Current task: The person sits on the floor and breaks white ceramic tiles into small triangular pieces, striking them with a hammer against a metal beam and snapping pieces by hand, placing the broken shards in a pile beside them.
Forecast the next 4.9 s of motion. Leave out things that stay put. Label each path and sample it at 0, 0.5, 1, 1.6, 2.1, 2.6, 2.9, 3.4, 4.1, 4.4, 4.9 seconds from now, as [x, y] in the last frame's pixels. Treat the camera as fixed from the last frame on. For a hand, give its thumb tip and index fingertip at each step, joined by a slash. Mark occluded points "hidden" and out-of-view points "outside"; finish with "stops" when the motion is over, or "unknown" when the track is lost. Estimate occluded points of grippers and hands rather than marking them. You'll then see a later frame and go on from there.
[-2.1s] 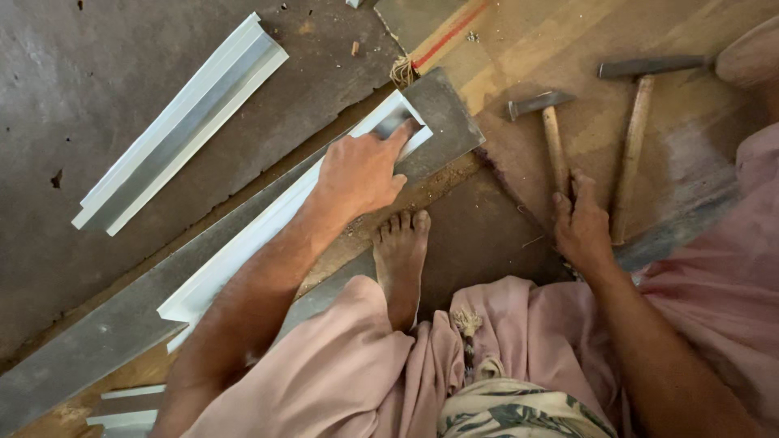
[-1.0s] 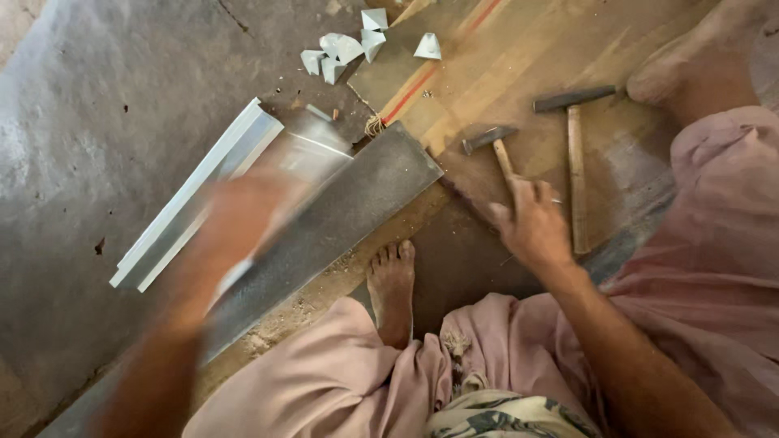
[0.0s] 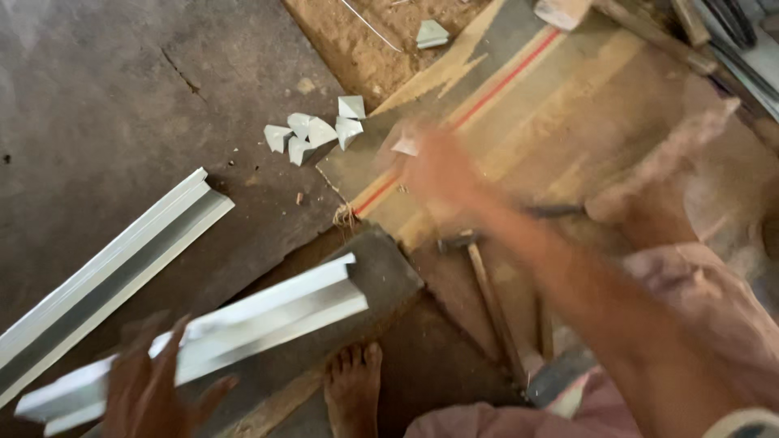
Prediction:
long folded sheet-metal channel: [201, 344] [211, 308] [278, 337] [265, 374] [265, 374] [284, 354] [287, 340] [298, 335] [300, 331] [300, 331] [309, 329]
small folded metal corner cap: [432, 33] [426, 37] [514, 147] [462, 251] [436, 301] [453, 261] [418, 238] [415, 246] [414, 246] [411, 245] [418, 241]
small folded metal corner cap: [432, 43] [426, 45] [497, 151] stops
left hand: [229, 363]/[184, 308] [205, 330]/[210, 298] [296, 367]/[262, 327] [411, 299]/[396, 262] [429, 294]/[432, 279] [413, 299]/[400, 253] [418, 291]/[400, 235] [413, 284]/[402, 249] [411, 283]/[400, 251] [410, 282]/[396, 252] [413, 278]/[402, 246]
right hand: [393, 163]/[399, 151] [412, 47]/[436, 25] [514, 163]/[524, 133] [478, 262]/[461, 234] [432, 314]/[424, 270] [447, 273]/[447, 244] [436, 260]/[418, 231] [454, 261]/[417, 241] [450, 273]/[420, 241] [420, 283]/[414, 230] [409, 300]/[417, 234]

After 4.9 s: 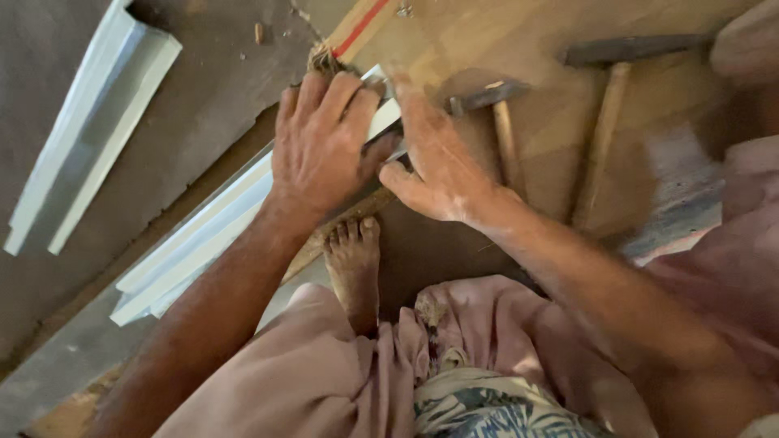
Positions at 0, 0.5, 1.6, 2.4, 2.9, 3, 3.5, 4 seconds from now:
long folded sheet-metal channel: [250, 207] [262, 194] [231, 213] [219, 218] [227, 191] [225, 185] [206, 177] [191, 182]
small wooden-handled hammer: [508, 148] [500, 127] [477, 124] [466, 133] [459, 138] stops
small folded metal corner cap: [383, 88] [396, 108] [387, 111] [383, 112] [358, 87] [367, 83] [362, 69] [352, 46]
left hand: [393, 141]/[372, 96] [395, 140]/[371, 104] [382, 143]/[363, 106] [387, 149]/[387, 91] [367, 117]/[373, 85] [372, 105]/[379, 88] [352, 37]/[379, 58] [341, 5]/[364, 30]
right hand: [389, 169]/[401, 76] [492, 146]/[513, 121] [480, 155]/[491, 116] [422, 143]/[398, 115] [419, 23]/outside [412, 18]/[415, 3] outside [370, 92]/[382, 86]

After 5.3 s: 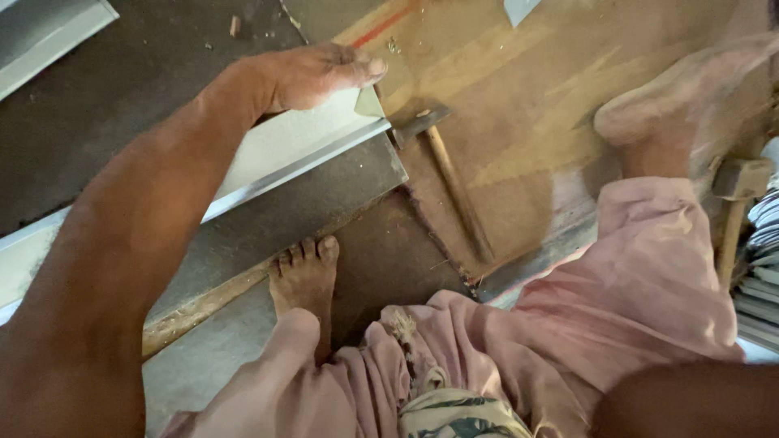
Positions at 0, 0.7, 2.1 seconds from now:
long folded sheet-metal channel: [229, 186] [102, 233] [123, 226]
large wooden-handled hammer: hidden [467, 156] [489, 176]
left hand: [379, 74]/[368, 69] [382, 58]/[383, 61] [381, 53]/[382, 60]

